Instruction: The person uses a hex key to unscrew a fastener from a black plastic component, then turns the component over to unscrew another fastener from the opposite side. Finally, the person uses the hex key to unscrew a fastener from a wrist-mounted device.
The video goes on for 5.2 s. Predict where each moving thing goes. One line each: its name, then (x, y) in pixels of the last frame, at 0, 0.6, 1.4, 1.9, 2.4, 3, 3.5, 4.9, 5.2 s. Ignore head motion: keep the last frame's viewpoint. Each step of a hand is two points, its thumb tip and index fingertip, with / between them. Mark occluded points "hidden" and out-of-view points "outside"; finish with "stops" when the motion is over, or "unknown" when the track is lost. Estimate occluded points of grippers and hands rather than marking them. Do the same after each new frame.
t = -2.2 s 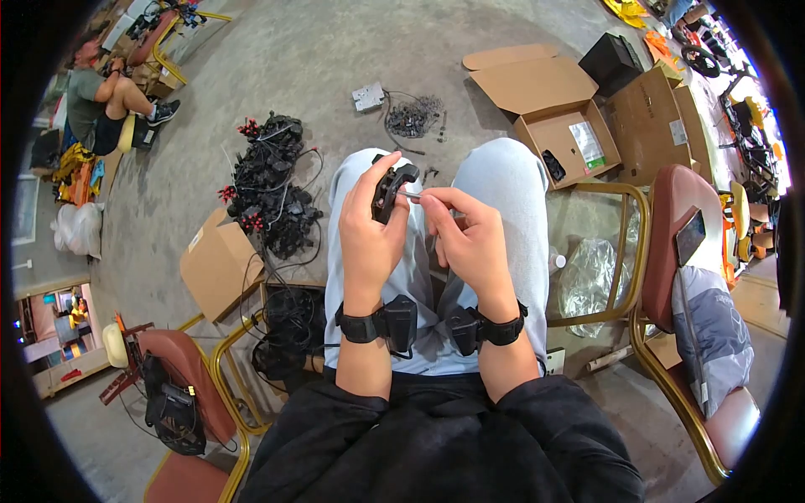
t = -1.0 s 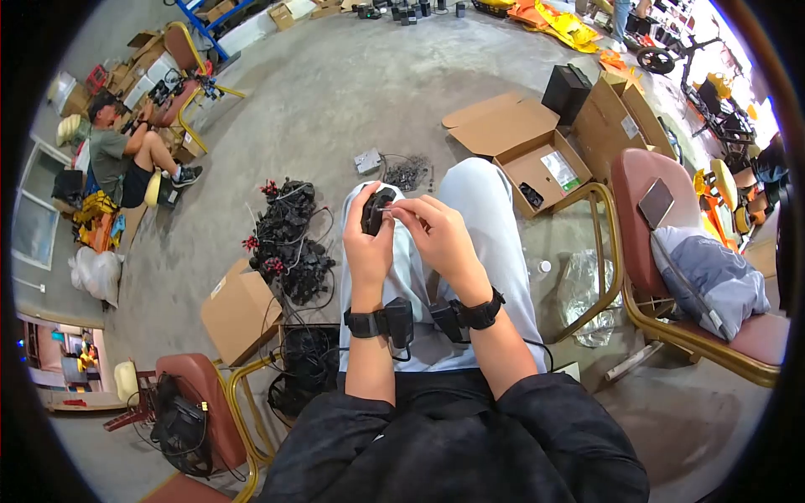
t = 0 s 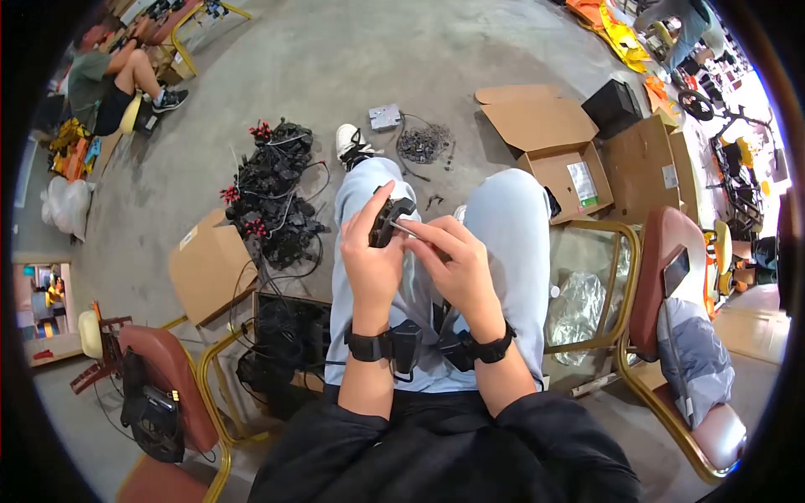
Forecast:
black plastic component: (387, 220) (388, 224) (400, 231) (396, 223) (387, 218) (387, 222) stops
left hand: (400, 227)/(390, 186) (400, 232)/(393, 195) (406, 244)/(402, 198) (405, 235)/(405, 202) (394, 226)/(389, 192) (390, 232)/(384, 182) (409, 250)/(395, 188) (402, 241)/(395, 192) (404, 240)/(395, 192)
right hand: (411, 244)/(406, 220) (414, 243)/(408, 227) (424, 239)/(421, 232) (418, 243)/(416, 228) (412, 244)/(410, 231) (411, 242)/(410, 229) (417, 241)/(415, 230) (421, 243)/(417, 227) (419, 243)/(414, 242)

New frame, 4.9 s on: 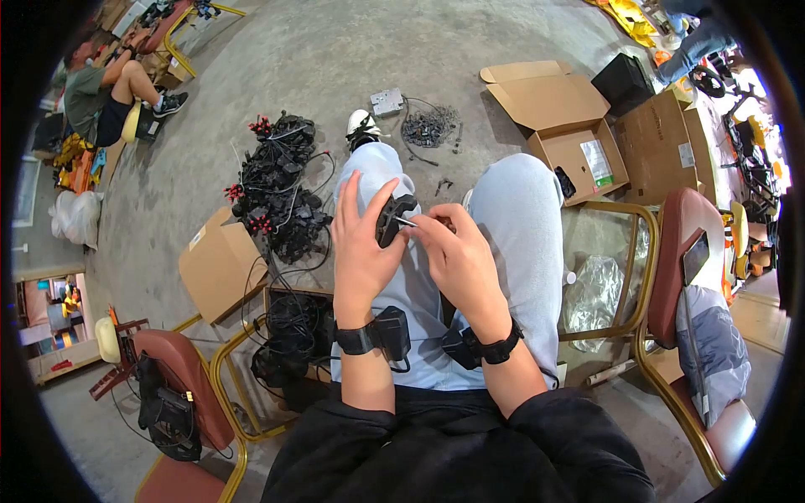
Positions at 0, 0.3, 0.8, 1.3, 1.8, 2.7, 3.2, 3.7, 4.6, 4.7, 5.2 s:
black plastic component: (392, 218) (391, 218) (392, 219) (392, 217) (392, 217) (403, 226) (393, 221) (330, 195) (337, 183) (340, 173) (396, 50)
metal hex key: (407, 223) (411, 226) (409, 223) (410, 220) (412, 225) (428, 211) (450, 243) (544, 230) (534, 194) (539, 173) (449, 55)
left hand: (404, 233)/(393, 182) (405, 232)/(392, 181) (403, 234)/(393, 183) (404, 233)/(395, 180) (403, 233)/(397, 181) (402, 229)/(408, 183) (402, 223)/(395, 182) (330, 203)/(334, 167) (335, 200)/(335, 172) (339, 192)/(337, 164) (419, 58)/(409, 24)
right hand: (421, 236)/(416, 218) (420, 235)/(416, 233) (420, 231)/(417, 219) (418, 229)/(416, 217) (426, 231)/(414, 215) (441, 213)/(429, 209) (421, 238)/(456, 266) (524, 223)/(547, 238) (528, 184)/(532, 189) (529, 169)/(542, 184) (464, 52)/(452, 70)

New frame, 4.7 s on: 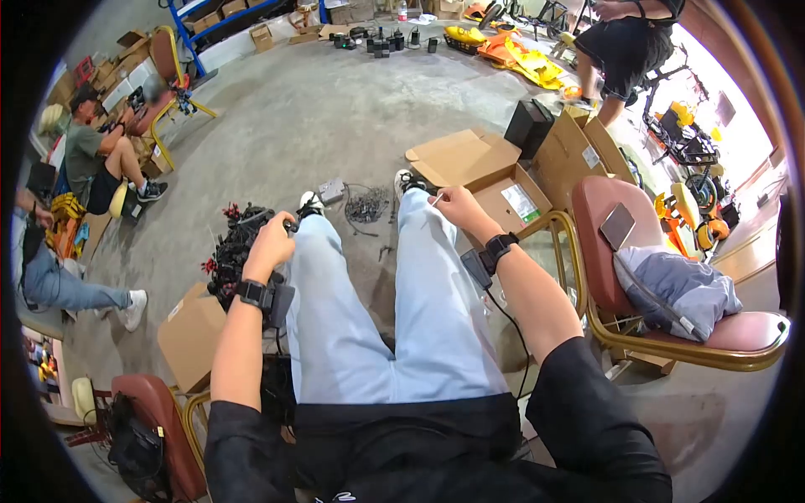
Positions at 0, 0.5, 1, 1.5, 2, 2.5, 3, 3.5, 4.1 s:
black plastic component: (291, 226) (316, 128) (314, 160) (316, 145) (314, 161) stops
metal hex key: (436, 201) (351, 128) (328, 158) (326, 142) (331, 157) (325, 160) (326, 159) stops
left hand: (290, 240)/(288, 220) (329, 131)/(323, 111) (326, 163)/(320, 139) (328, 149)/(321, 125) (322, 165)/(318, 143) (324, 167)/(320, 146) stops
right hand: (427, 199)/(442, 210) (360, 124)/(355, 138) (336, 161)/(332, 158) (337, 146)/(326, 136) (339, 160)/(332, 163) (333, 164)/(329, 156) (332, 162)/(331, 162) (339, 162)/(337, 171) (337, 161)/(330, 169)

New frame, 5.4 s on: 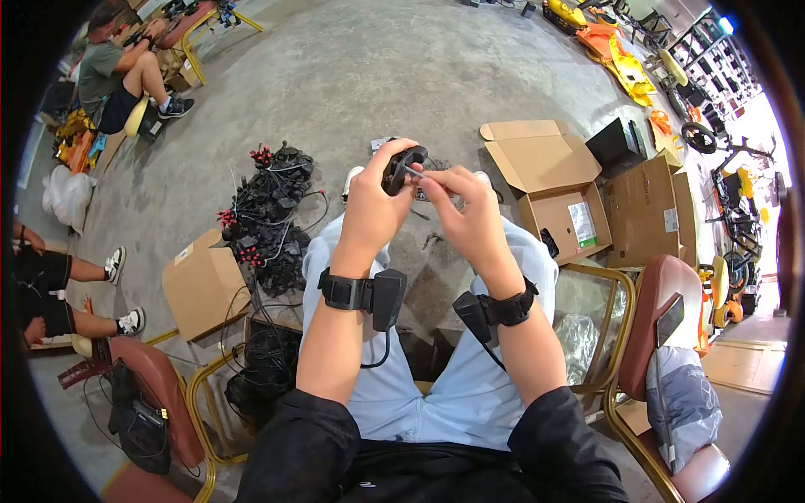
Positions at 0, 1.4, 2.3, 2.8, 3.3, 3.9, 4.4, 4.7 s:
right hand: (428, 183)/(421, 174) (428, 185)/(427, 178) (428, 187)/(427, 178) (430, 184)/(429, 177) (434, 181)/(431, 173) (433, 182)/(425, 183) (427, 188)/(424, 181) (432, 187)/(421, 196)

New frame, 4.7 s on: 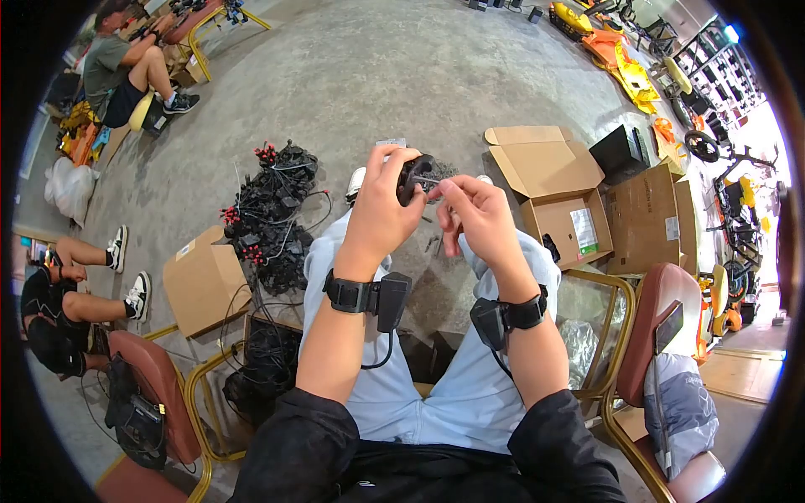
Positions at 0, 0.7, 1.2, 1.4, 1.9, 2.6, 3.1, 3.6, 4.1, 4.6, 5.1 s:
right hand: (439, 190)/(427, 200) (438, 188)/(434, 186) (437, 191)/(436, 186) (437, 190)/(430, 198) (439, 190)/(437, 185) (438, 188)/(437, 186) (436, 191)/(431, 193) (435, 195)/(429, 199) (437, 185)/(440, 175) (435, 190)/(434, 185) (441, 194)/(439, 184)

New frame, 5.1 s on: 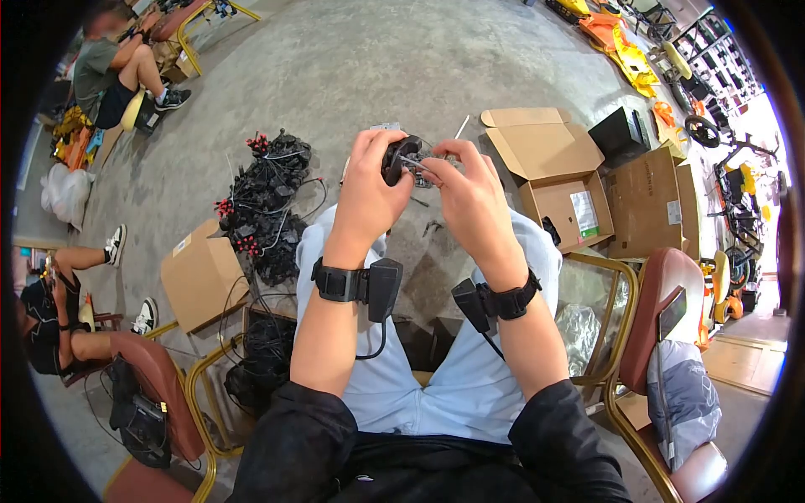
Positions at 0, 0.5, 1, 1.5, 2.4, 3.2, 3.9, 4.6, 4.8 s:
right hand: (434, 176)/(431, 165) (429, 173)/(423, 179) (427, 178)/(425, 168) (431, 171)/(419, 181) (429, 169)/(423, 170) (429, 172)/(429, 171) (431, 172)/(425, 176) (428, 172)/(424, 172) (430, 168)/(429, 161)

